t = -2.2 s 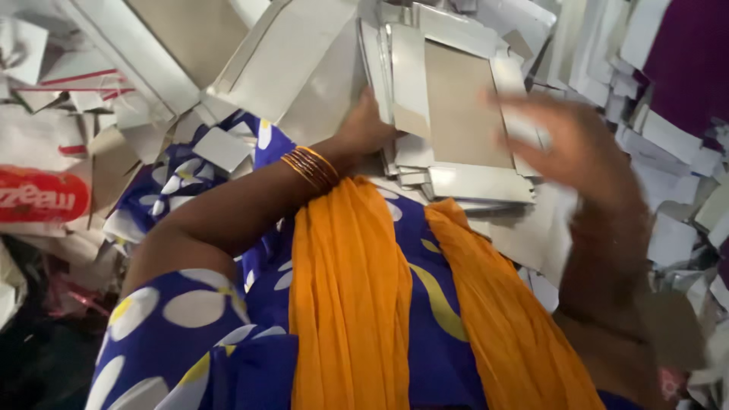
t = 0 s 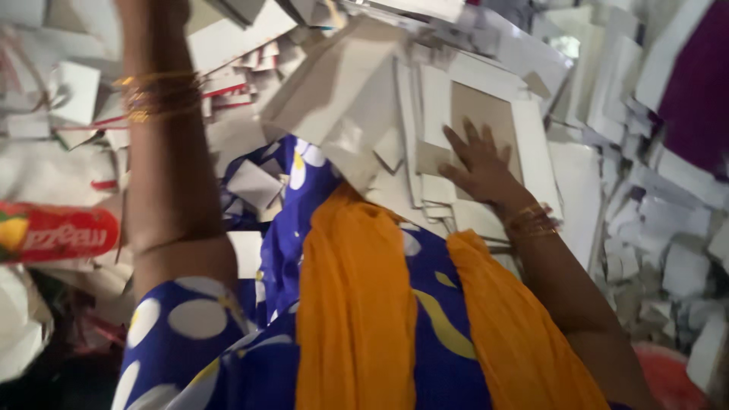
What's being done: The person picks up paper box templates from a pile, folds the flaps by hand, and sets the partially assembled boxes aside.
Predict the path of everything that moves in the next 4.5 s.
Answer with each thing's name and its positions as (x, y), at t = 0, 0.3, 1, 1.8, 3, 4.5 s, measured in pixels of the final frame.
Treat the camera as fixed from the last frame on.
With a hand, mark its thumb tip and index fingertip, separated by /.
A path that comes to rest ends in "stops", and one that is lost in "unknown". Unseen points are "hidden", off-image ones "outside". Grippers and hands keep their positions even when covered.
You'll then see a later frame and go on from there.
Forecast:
purple box template with white flaps: hidden (473, 82) (464, 135) (472, 127) (472, 127) (494, 152)
right hand: (439, 171)/(445, 131) (443, 189)/(452, 187) (428, 135)/(439, 97) (426, 130)/(438, 96) (459, 187)/(461, 164) (683, 257)/(694, 239)

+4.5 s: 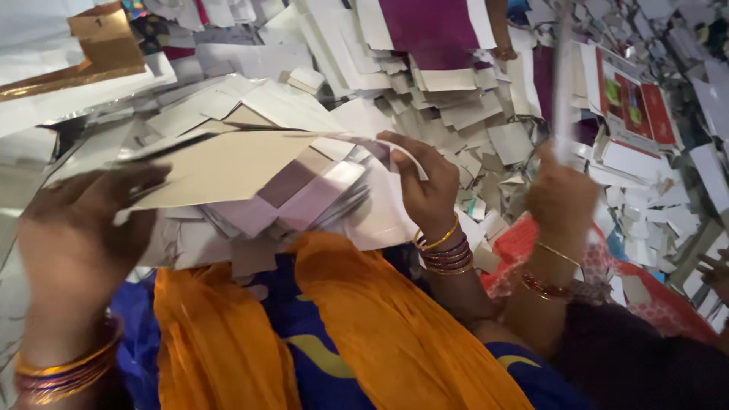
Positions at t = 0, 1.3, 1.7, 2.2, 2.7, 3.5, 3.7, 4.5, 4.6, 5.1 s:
purple box template with white flaps: (256, 165) (306, 120) (309, 136) (314, 126) (285, 169) (309, 184) (321, 178) (309, 122) (309, 123) (331, 132)
left hand: (147, 201)/(154, 174) (20, 233)/(142, 167) (132, 218)/(106, 212) (230, 271)/(227, 235) outside (113, 186)/(117, 141) (82, 191)/(92, 170) (210, 233)/(199, 180) (214, 235)/(181, 175) (132, 221)/(120, 175)
right hand: (395, 151)/(389, 134) (427, 114)/(438, 97) (438, 119)/(448, 100) (419, 131)/(428, 112) (411, 137)/(417, 119) (412, 140)/(418, 125) (422, 137)/(429, 121) (423, 135)/(435, 118) (422, 135)/(435, 117) (430, 132)/(446, 112)

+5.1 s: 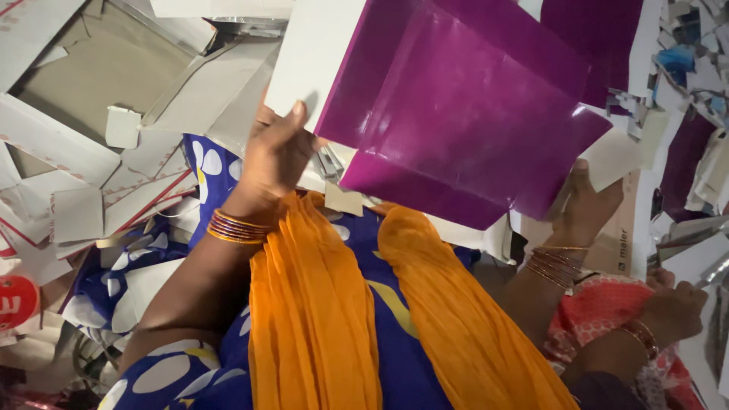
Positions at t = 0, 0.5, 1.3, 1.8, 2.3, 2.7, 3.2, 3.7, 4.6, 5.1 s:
purple box template with white flaps: (473, 114) (485, 94) (438, 61) (473, 123) (434, 89) (452, 76) (545, 62) (652, 61) (652, 61) hidden
purple box template with white flaps: hidden hidden hidden hidden hidden hidden (382, 106) (360, 115) (449, 77) (633, 69)
left hand: (301, 112)/(300, 69) (371, 177)/(367, 104) (339, 122)/(335, 107) (344, 144)/(338, 136) (299, 110)/(294, 99) (308, 118)/(312, 107) (322, 108)/(285, 66) (291, 118)/(288, 119) (330, 120)/(330, 104) (348, 140)/(340, 107)
right hand: (564, 157)/(590, 145) (577, 155)/(607, 150) (504, 158)/(509, 146) (558, 164)/(555, 157) (521, 165)/(521, 165) (487, 183)/(507, 152) (557, 162)/(541, 157) (433, 213)/(397, 196) (549, 167)/(561, 151) (635, 117)/(619, 113)

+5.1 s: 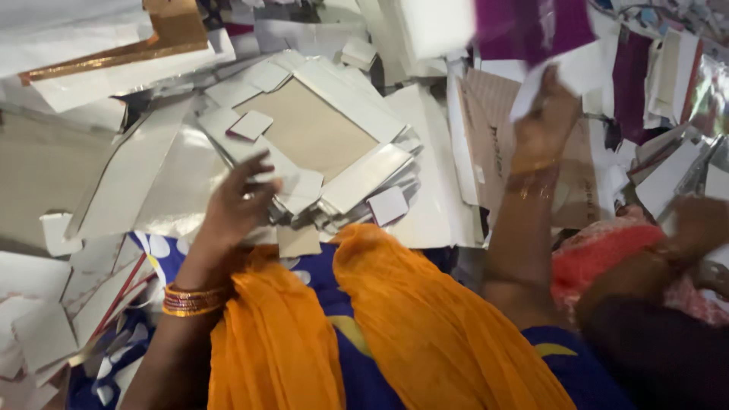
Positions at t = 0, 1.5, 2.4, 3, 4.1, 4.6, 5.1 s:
purple box template with white flaps: (530, 25) (488, 5) stops
grey and pink Jasmine box template: (305, 131) (305, 131) (290, 136) (293, 157) (291, 161) (270, 154) (255, 156)
left hand: (275, 182)/(259, 150) (299, 227)/(288, 189) (320, 230)/(324, 204) (276, 206)/(294, 173) (249, 192)/(237, 183) (222, 198)/(226, 191) (189, 209)/(207, 213)
right hand: (556, 66)/(540, 66) (458, 136)/(500, 130) (329, 214)/(311, 165) (351, 238)/(312, 223) (365, 215)/(333, 199) (333, 238)/(339, 216) (366, 253)/(349, 233)

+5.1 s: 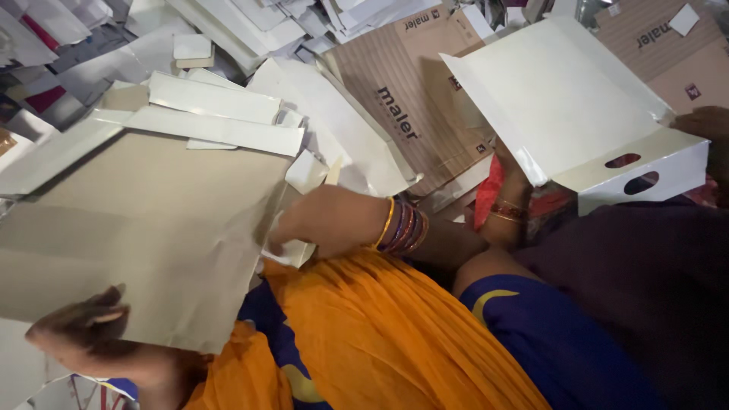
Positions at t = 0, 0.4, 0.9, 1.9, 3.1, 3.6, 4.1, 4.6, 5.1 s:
grey and pink Jasmine box template: (142, 228) (81, 234) (136, 194) (116, 213) (138, 188) (133, 164) (158, 118) (147, 132) (160, 170)
left hand: (87, 332)/(118, 317) (94, 290)/(87, 303) (180, 267)/(162, 242) (209, 244)/(235, 256) (148, 294)/(157, 302) (131, 313)/(88, 283) (143, 299)/(100, 282) (198, 251)/(195, 213) (266, 234)/(265, 221)
right hand: (310, 264)/(283, 254) (295, 222)/(268, 211) (275, 241)/(221, 227) (242, 265)/(206, 207) (283, 158)/(273, 119) (302, 149)/(286, 131) (316, 124)/(303, 105) (275, 201)/(214, 204) (261, 232)/(217, 218)

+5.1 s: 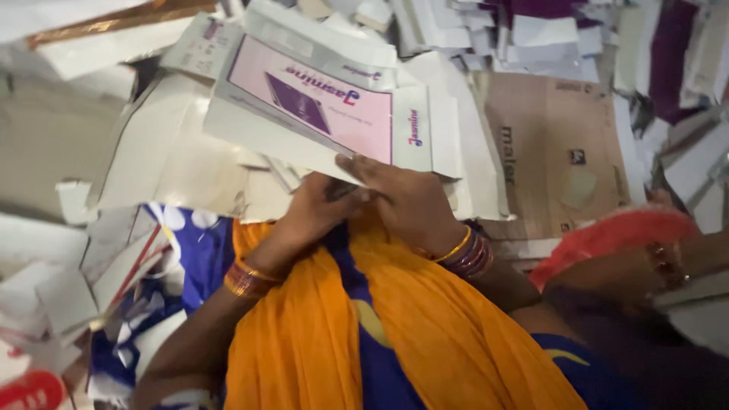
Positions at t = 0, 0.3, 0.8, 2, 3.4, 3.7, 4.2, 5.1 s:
grey and pink Jasmine box template: (313, 97) (319, 107) (373, 115) (345, 113) (302, 61) (352, 126) (335, 155) (321, 51)
left hand: (359, 193)/(360, 182) (300, 164)/(318, 150) (258, 158)/(210, 91) (192, 144)/(147, 101) (239, 167)/(206, 138) (238, 168)/(211, 139) (238, 173)/(221, 141) (215, 183)/(201, 156)
right hand: (365, 187)/(342, 156) (412, 192)/(384, 164) (470, 172)/(435, 168) (495, 123)/(497, 101) (503, 134)/(421, 114) (513, 118)/(446, 95) (450, 130)/(446, 112) (429, 134)/(427, 113)

